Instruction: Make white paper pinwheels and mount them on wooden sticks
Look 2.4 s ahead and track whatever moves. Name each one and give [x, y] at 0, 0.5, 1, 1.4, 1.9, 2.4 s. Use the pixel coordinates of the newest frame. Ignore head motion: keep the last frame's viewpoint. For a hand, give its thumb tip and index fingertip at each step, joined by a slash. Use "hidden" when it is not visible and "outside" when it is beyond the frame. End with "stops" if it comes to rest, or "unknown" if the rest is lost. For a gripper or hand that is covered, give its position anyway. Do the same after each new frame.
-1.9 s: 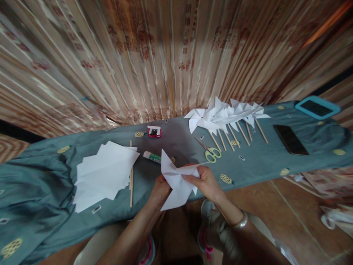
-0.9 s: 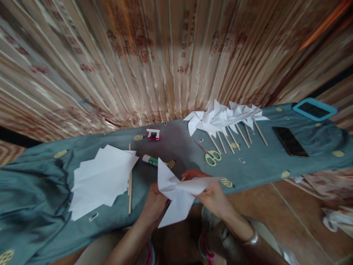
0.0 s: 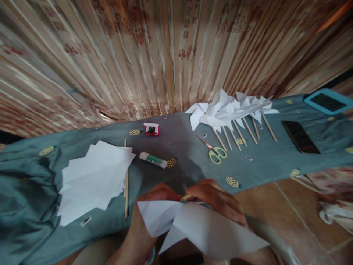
white paper pinwheel: [186, 219] [184, 219] [180, 214] [179, 212] [178, 194] [178, 197]
wooden stick: [185, 198] [184, 196] [181, 193] [179, 191] [180, 179] [182, 181]
left hand: [183, 205]/[181, 212] [182, 201]/[179, 210] [177, 201]/[180, 204] [175, 203]/[177, 204] [180, 190]/[174, 198] [180, 191]/[174, 199]
right hand: [194, 216]/[188, 192] [194, 212]/[187, 190] [190, 209]/[181, 188] [190, 209]/[180, 187] [186, 188]/[180, 178] [187, 192]/[181, 180]

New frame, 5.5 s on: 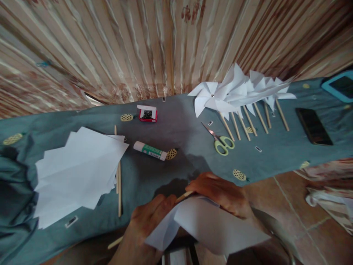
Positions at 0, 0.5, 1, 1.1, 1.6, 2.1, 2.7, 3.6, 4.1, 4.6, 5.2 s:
white paper pinwheel: [190, 219] [189, 224] [190, 227] [188, 227] [181, 197] [177, 183] [175, 179] [168, 201] [167, 197] [175, 258] outside
wooden stick: hidden hidden hidden [182, 204] hidden hidden hidden hidden hidden [174, 218] [171, 242]
right hand: [203, 222]/[185, 194] [200, 223]/[185, 205] [200, 221]/[188, 206] [201, 224]/[186, 206] [190, 190]/[183, 188] [184, 182]/[180, 173] [181, 175]/[177, 167] [177, 194]/[173, 187] [175, 191]/[171, 189] [177, 260]/[174, 241] outside/[171, 246]

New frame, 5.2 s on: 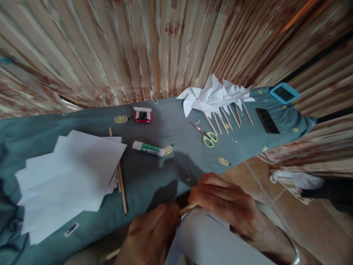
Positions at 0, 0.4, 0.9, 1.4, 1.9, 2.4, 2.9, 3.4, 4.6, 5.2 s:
white paper pinwheel: [201, 237] [200, 236] [195, 226] [179, 159] [154, 133] [168, 114] [160, 113] [181, 126] [180, 120] [174, 121]
wooden stick: [184, 211] [184, 209] [175, 197] [168, 187] [162, 178] [170, 160] [168, 157] [175, 165] [175, 164] [171, 162]
right hand: [204, 236]/[187, 209] [202, 237]/[188, 210] [197, 211]/[186, 201] [196, 156]/[197, 133] [161, 190]/[169, 194] [167, 172]/[170, 179] [170, 169]/[170, 175] [217, 131]/[227, 107] [195, 154]/[190, 154] [201, 166]/[193, 175]

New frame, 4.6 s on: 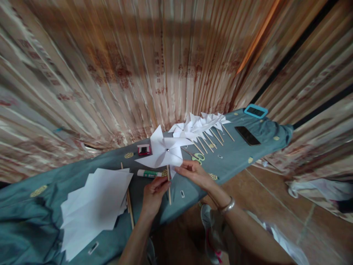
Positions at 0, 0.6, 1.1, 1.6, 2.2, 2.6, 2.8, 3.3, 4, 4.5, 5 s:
white paper pinwheel: [167, 150] [164, 151] [170, 151] [167, 152] [164, 151] [163, 152] [166, 150] [170, 151] [168, 151] [169, 151] [174, 151]
right hand: [175, 171]/[176, 172] [178, 178]/[179, 187] [180, 168]/[179, 158] [171, 173]/[174, 174] [171, 174]/[170, 177] [171, 183]/[176, 192] [193, 172]/[189, 172] [197, 158]/[193, 156] [196, 164]/[190, 157] [183, 185]/[177, 180] [201, 159]/[200, 139]

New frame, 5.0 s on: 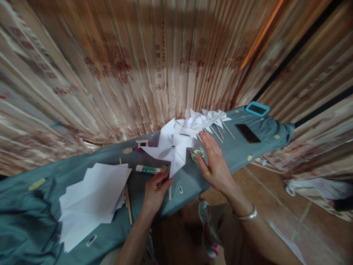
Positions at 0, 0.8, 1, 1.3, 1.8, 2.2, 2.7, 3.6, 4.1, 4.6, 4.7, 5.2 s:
white paper pinwheel: [173, 147] [159, 142] [157, 140] [177, 128] [178, 130] [178, 131] [175, 134] stops
wooden stick: [171, 183] [166, 173] [167, 169] [185, 149] [189, 147] [189, 144] [188, 149] stops
green and white glue stick: [148, 169] [148, 169] [148, 169] [148, 169] [148, 169] [148, 169] [148, 169] [148, 169] [145, 169] [129, 164] [131, 161] [131, 161]
green-handled scissors: [195, 154] [195, 154] [195, 154] [195, 154] [195, 154] [195, 154] [185, 154] [183, 160] [191, 162] stops
white square paper sheet: [102, 193] [102, 193] [102, 193] [102, 193] [102, 193] [102, 193] [102, 193] [103, 188] [99, 189] [83, 194] [78, 195] [156, 182]
left hand: [172, 179]/[171, 176] [169, 175]/[166, 169] [168, 173]/[164, 166] [167, 173]/[163, 166] [165, 177]/[162, 169] [164, 178]/[161, 170] [155, 182]/[155, 174] [117, 194]/[114, 183] [112, 191]/[112, 186] [86, 198]/[93, 187] [84, 199]/[92, 188] [165, 208]/[167, 191]
right hand: [199, 155]/[199, 135] [167, 188]/[168, 189] [169, 183]/[169, 184] [187, 158]/[188, 163] [193, 151]/[192, 154] [196, 149]/[195, 150] [192, 153]/[190, 152] [183, 157]/[185, 158] [149, 175]/[148, 169] [132, 174]/[131, 165] [136, 178]/[133, 169] [176, 180]/[167, 177]

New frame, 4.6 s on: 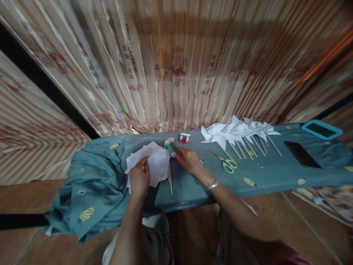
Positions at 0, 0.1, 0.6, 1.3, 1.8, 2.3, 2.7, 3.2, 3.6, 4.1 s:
white square paper sheet: [145, 158] [144, 157] [198, 166] [209, 173] [206, 172] [206, 170] [201, 170] stops
left hand: [146, 162]/[149, 157] [146, 161]/[149, 156] [202, 191]/[206, 178] [197, 185]/[201, 183] [197, 180]/[198, 183] [200, 182]/[202, 172] [211, 202]/[209, 182] [209, 203]/[207, 182] stops
right hand: [176, 156]/[175, 150] [180, 160]/[178, 152] [214, 173]/[205, 168] [219, 186]/[212, 182] [214, 175]/[216, 182] [210, 166]/[208, 170] [208, 167]/[206, 166] [208, 167]/[204, 166] [208, 172]/[203, 169] [207, 177]/[200, 174]

